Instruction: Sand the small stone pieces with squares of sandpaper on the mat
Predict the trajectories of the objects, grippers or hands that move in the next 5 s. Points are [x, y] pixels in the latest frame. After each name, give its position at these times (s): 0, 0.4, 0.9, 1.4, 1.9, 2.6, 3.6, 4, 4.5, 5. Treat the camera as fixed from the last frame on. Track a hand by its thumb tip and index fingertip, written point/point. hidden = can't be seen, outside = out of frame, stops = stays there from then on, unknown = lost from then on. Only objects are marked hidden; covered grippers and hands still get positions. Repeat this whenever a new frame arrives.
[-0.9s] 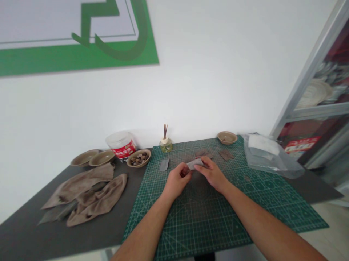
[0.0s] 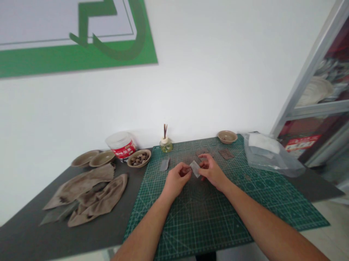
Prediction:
right hand: [196, 171]/[197, 160] [195, 168]/[196, 168] [194, 169]/[195, 173] [195, 168]/[194, 173] [194, 168]/[195, 172] [194, 169]/[194, 169] [194, 168]/[193, 172] [193, 169]/[192, 171] [194, 170]/[195, 173] [195, 167]/[195, 165]

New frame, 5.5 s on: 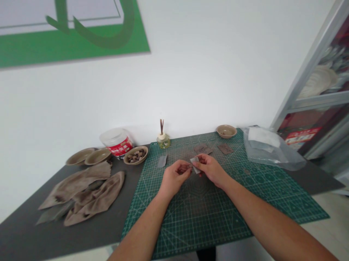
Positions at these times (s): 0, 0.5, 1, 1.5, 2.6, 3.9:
left hand: [191, 170]/[190, 168] [192, 171]/[190, 169] [188, 166]/[186, 162] [191, 172]/[189, 172] [191, 170]/[189, 171] [191, 169]/[187, 170]
right hand: [193, 163]/[193, 162] [192, 165]/[193, 161] [195, 160]/[198, 154] [192, 165]/[194, 157] [192, 164]/[191, 163] [193, 163]/[192, 162]

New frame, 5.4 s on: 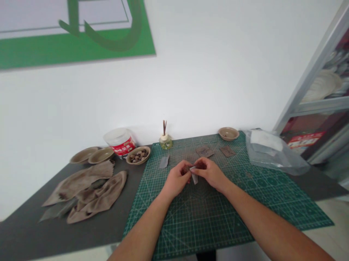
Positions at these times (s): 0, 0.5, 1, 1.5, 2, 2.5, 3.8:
grey sandpaper square: [194, 175] [193, 182] [194, 190] [197, 186] [190, 190] stops
left hand: [192, 172]/[193, 169] [183, 167]/[181, 162] [191, 179]/[190, 181] [200, 194]/[198, 185] [194, 197]/[196, 187] [190, 198]/[194, 186] [185, 194]/[193, 185]
right hand: [192, 171]/[195, 167] [194, 175]/[195, 174] [197, 181]/[191, 175] [198, 177]/[195, 176] [196, 193]/[196, 188] [196, 197]/[196, 198] [197, 192]/[197, 191]

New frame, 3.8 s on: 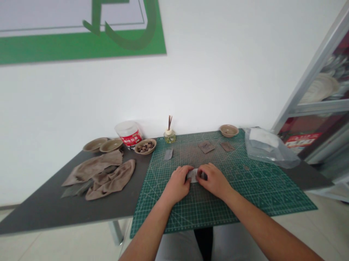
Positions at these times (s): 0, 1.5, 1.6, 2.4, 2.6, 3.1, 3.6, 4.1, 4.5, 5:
grey sandpaper square: [194, 175] [183, 155] [185, 149] [182, 152] stops
grey sandpaper square: [168, 154] hidden hidden [166, 152] [167, 152] [189, 173] [195, 172] [198, 173] [209, 165] [208, 169]
left hand: [188, 180]/[195, 172] [184, 159]/[186, 157] [183, 150]/[184, 148] [163, 159]/[163, 157] [169, 158]/[166, 155] [189, 170]/[187, 168] [197, 167]/[199, 167] [200, 172]/[199, 172] [198, 168]/[193, 168] [199, 175]/[198, 167]
right hand: [198, 179]/[199, 178] [210, 162]/[207, 161] [210, 161]/[207, 161] [209, 163]/[208, 163] [208, 164]/[209, 163] [207, 168]/[208, 163] [201, 175]/[200, 170] [199, 175]/[200, 162] [207, 166]/[208, 167] [205, 172]/[208, 171]

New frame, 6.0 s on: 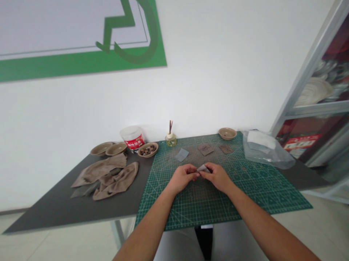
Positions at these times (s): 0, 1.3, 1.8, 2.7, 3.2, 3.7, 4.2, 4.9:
left hand: [199, 176]/[199, 174] [198, 179]/[199, 176] [199, 176]/[197, 174] [198, 174]/[196, 172] [197, 173]/[194, 168] [197, 173]/[197, 171] stops
right hand: [201, 174]/[201, 173] [201, 174]/[200, 174] [201, 173]/[199, 172] [204, 173]/[198, 172] [206, 169]/[204, 165] [204, 172]/[203, 170] [203, 173]/[196, 165] [203, 175]/[194, 165]

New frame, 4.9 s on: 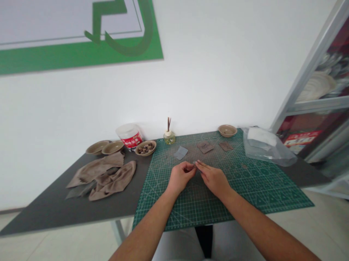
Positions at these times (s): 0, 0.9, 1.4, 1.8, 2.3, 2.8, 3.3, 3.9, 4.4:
left hand: [195, 170]/[194, 171] [195, 169]/[193, 169] [195, 166]/[193, 162] [196, 168]/[194, 169] [195, 170]/[192, 172] stops

